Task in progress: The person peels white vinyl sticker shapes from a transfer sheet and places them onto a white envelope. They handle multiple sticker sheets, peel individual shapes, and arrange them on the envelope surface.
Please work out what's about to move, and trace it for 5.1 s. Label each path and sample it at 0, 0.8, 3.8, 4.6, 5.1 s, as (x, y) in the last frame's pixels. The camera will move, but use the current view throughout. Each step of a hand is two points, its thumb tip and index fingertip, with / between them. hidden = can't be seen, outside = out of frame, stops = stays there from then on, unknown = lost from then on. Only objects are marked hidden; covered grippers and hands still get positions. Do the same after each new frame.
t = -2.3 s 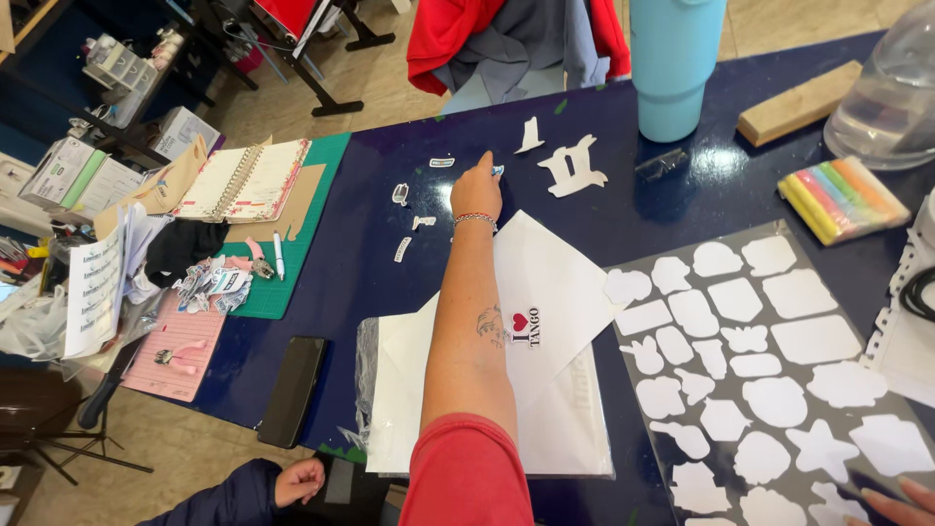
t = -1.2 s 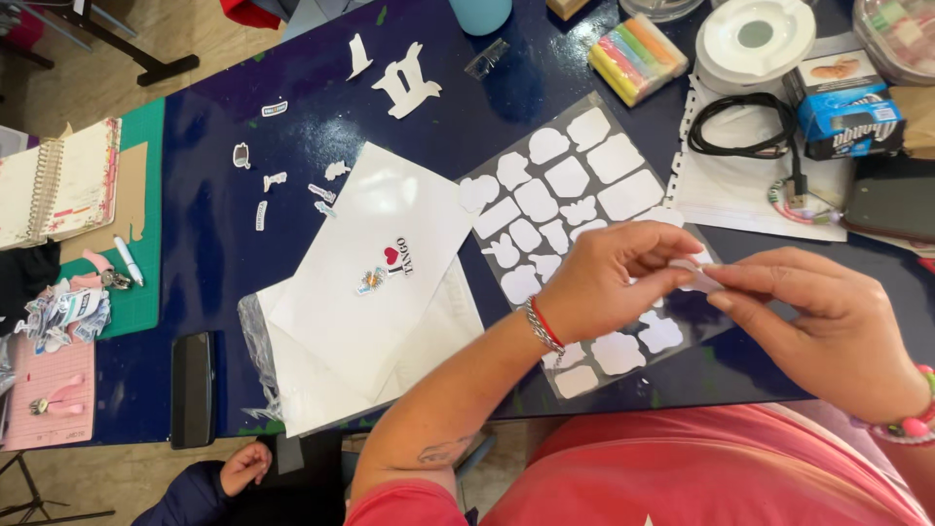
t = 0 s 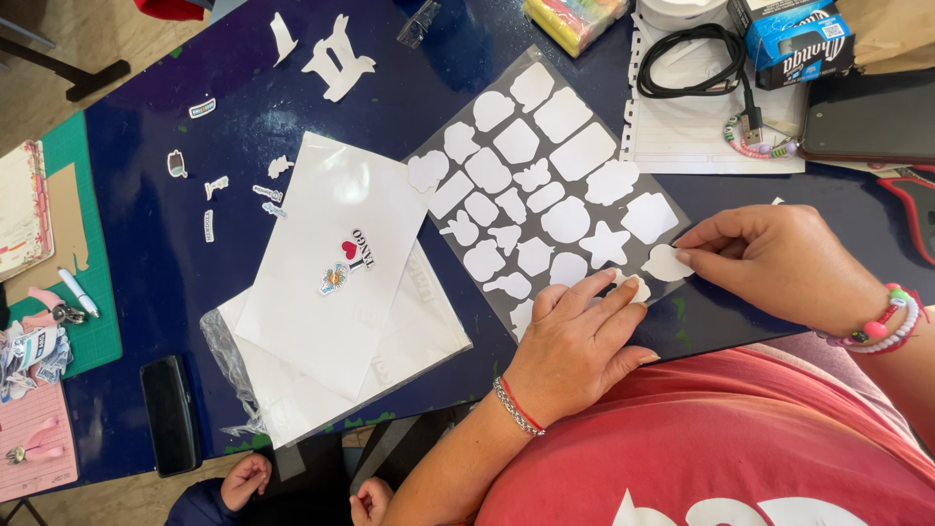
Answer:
rounded die-cut sticker: (666, 263) (654, 263) hidden hidden (655, 241)
small L-shaped sticker: (216, 186) (216, 186) hidden hidden (278, 121)
left hand: (654, 355)/(640, 307) (652, 355)/(633, 304) (197, 197)/(187, 179) (225, 181)/(225, 175) (269, 150)/(239, 116)

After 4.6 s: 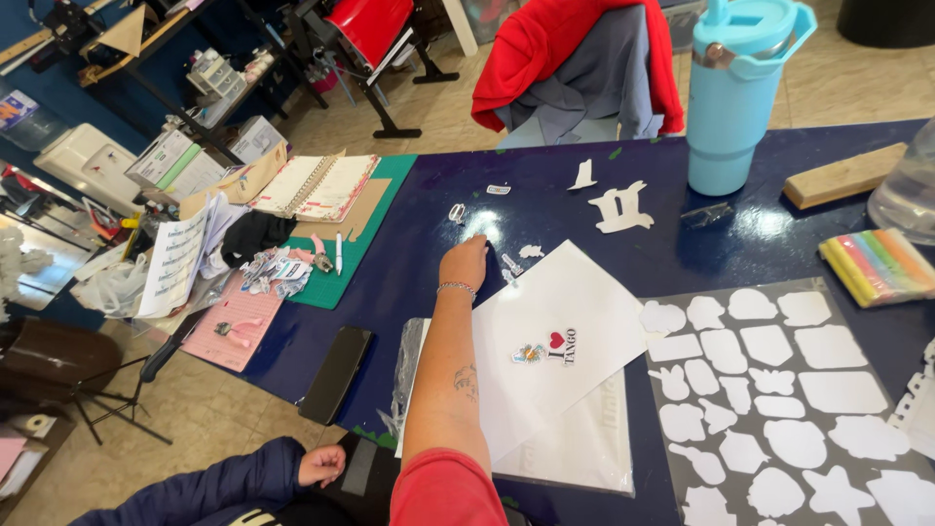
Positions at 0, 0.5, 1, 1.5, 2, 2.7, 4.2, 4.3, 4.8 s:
white backing sheet: (548, 343) (548, 343) (548, 343) (548, 343) (548, 343) (548, 343) (548, 343) (548, 343) (515, 341)
small L-shaped sticker: hidden (576, 238) outside outside outside (933, 516) (572, 420) (578, 413) (565, 397)
left hand: (482, 248)/(482, 244) (560, 252)/(563, 225) outside outside outside (907, 514)/(881, 476) (576, 436)/(585, 420) (578, 440)/(587, 422) (580, 427)/(556, 390)

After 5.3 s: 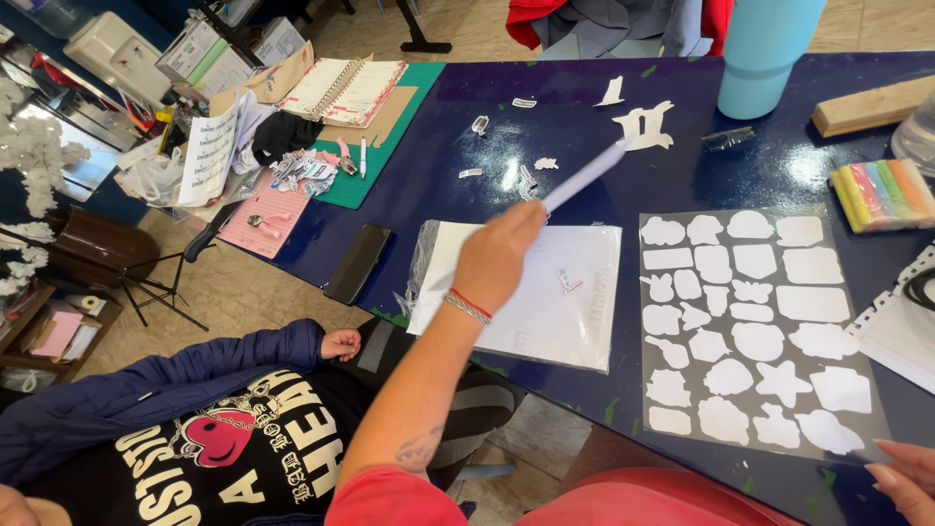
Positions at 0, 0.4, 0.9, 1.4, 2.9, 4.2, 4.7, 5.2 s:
white backing sheet: (581, 178) (546, 153) (638, 172) (750, 310) (756, 322) (756, 321) (762, 309) (768, 315)
left hand: (526, 229)/(541, 208) (484, 192)/(496, 156) (556, 224)/(548, 199) (679, 323)/(672, 287) (685, 333)/(677, 295) (685, 337)/(677, 298) (690, 334)/(689, 296) (870, 309)/(869, 242)
right hand: (867, 456)/(878, 439) (878, 471)/(881, 453) (902, 410)/(896, 363) (879, 405)/(900, 369) (867, 415)/(891, 388) (865, 418)/(893, 387) (875, 424)/(847, 376) (893, 433)/(855, 366)

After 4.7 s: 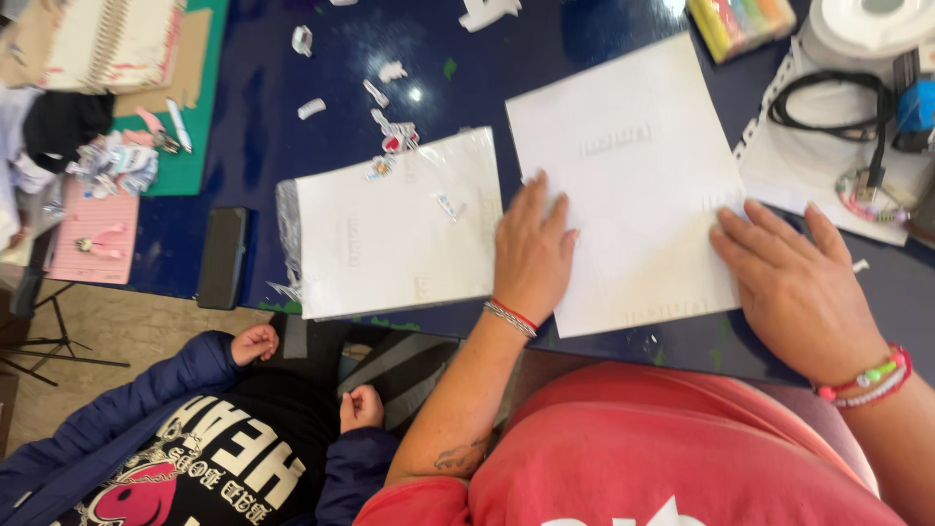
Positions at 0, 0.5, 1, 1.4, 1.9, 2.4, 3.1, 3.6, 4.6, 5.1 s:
clear transfer sheet with stickers: hidden hidden hidden hidden hidden (765, 33) (611, 154) stops
white backing sheet: (631, 187) (637, 192) (637, 192) (637, 192) (664, 243) (765, 25) (611, 154) stops
rounded die-cut sticker: hidden hidden hidden hidden hidden (845, 210) (611, 278) stops
small L-shaped sticker: (450, 207) (450, 207) (450, 207) (450, 207) (450, 207) (450, 207) (450, 207) (450, 207) (450, 207) (424, 156)
left hand: (572, 233)/(562, 193) (731, 152)/(722, 78) (598, 95)/(559, 44) (573, 111)/(542, 68) (533, 130)/(515, 90) (480, 227)/(469, 190) (548, 266)/(538, 218) (596, 516)/(607, 447) (480, 309)/(439, 265) (452, 224)/(447, 193)
right hand: (747, 273)/(716, 233) (763, 276)/(722, 220) (758, 275)/(723, 220) (690, 322)/(701, 246) (701, 375)/(676, 337) outside (693, 289)/(652, 288) (649, 334)/(645, 307) (511, 219)/(517, 193) (517, 204)/(521, 178)

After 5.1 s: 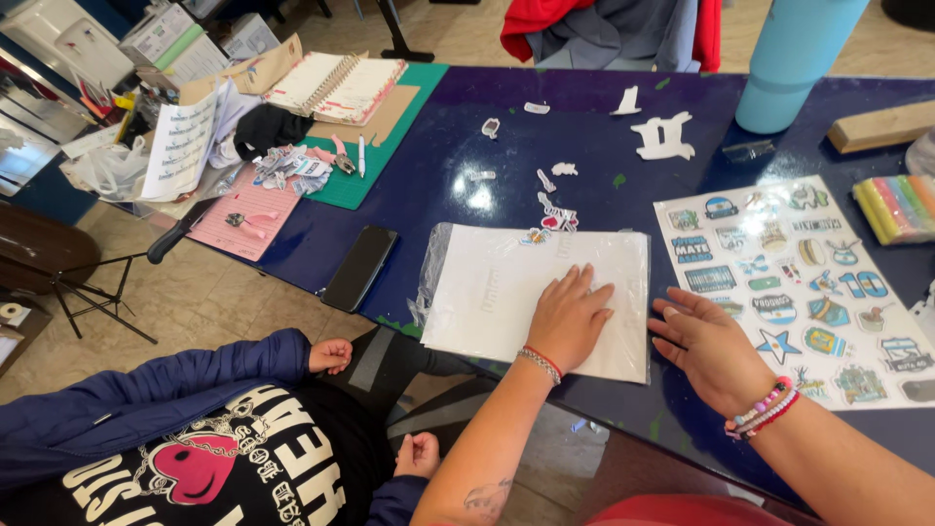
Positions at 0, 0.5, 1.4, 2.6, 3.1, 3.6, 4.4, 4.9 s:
white laminating sheet: (519, 297) (519, 297) (519, 297) (491, 299) (380, 228) outside outside outside
small L-shaped sticker: (592, 242) (576, 209) stops
left hand: (604, 309)/(607, 283) (561, 228)/(567, 209) (430, 280)/(442, 268) (381, 268)/(377, 264) (284, 155)/(281, 141) (644, 195)/(631, 183) outside outside
right hand: (670, 311)/(669, 293) (670, 311)/(659, 303) (634, 332)/(642, 294) (627, 356)/(628, 317) (626, 359)/(611, 324) outside outside outside

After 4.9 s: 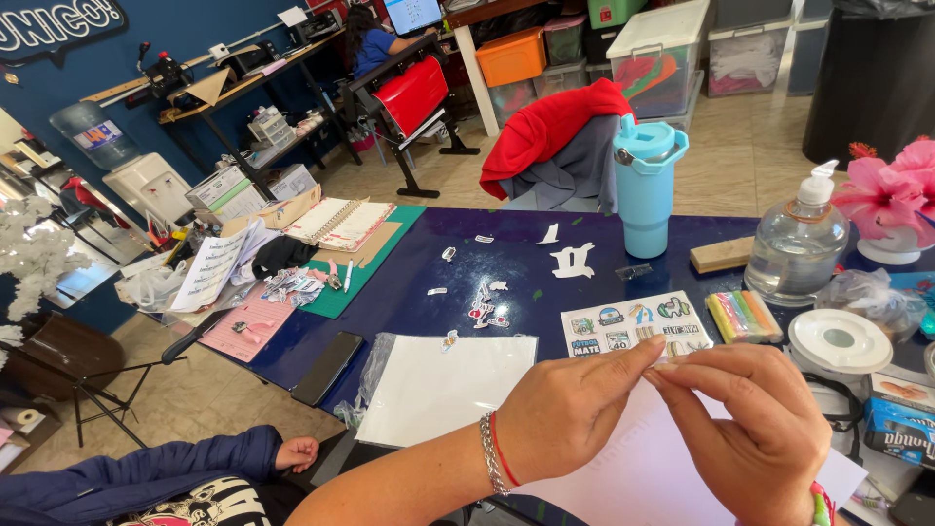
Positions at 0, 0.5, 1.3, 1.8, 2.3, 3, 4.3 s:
white laminating sheet: (650, 468) (643, 462) (643, 458) (641, 459) (632, 449) (625, 384) (671, 271)
left hand: (625, 386)/(656, 330) (626, 390)/(654, 330) (623, 388)/(654, 327) (622, 390)/(651, 328) (613, 368)/(645, 319) (508, 335)/(500, 302) (697, 353)/(715, 299)
right hand: (659, 372)/(678, 365) (660, 370)/(678, 363) (660, 368)/(675, 361) (660, 367)/(676, 363) (648, 361)/(675, 334) (715, 327)/(703, 312) (711, 356)/(714, 311)

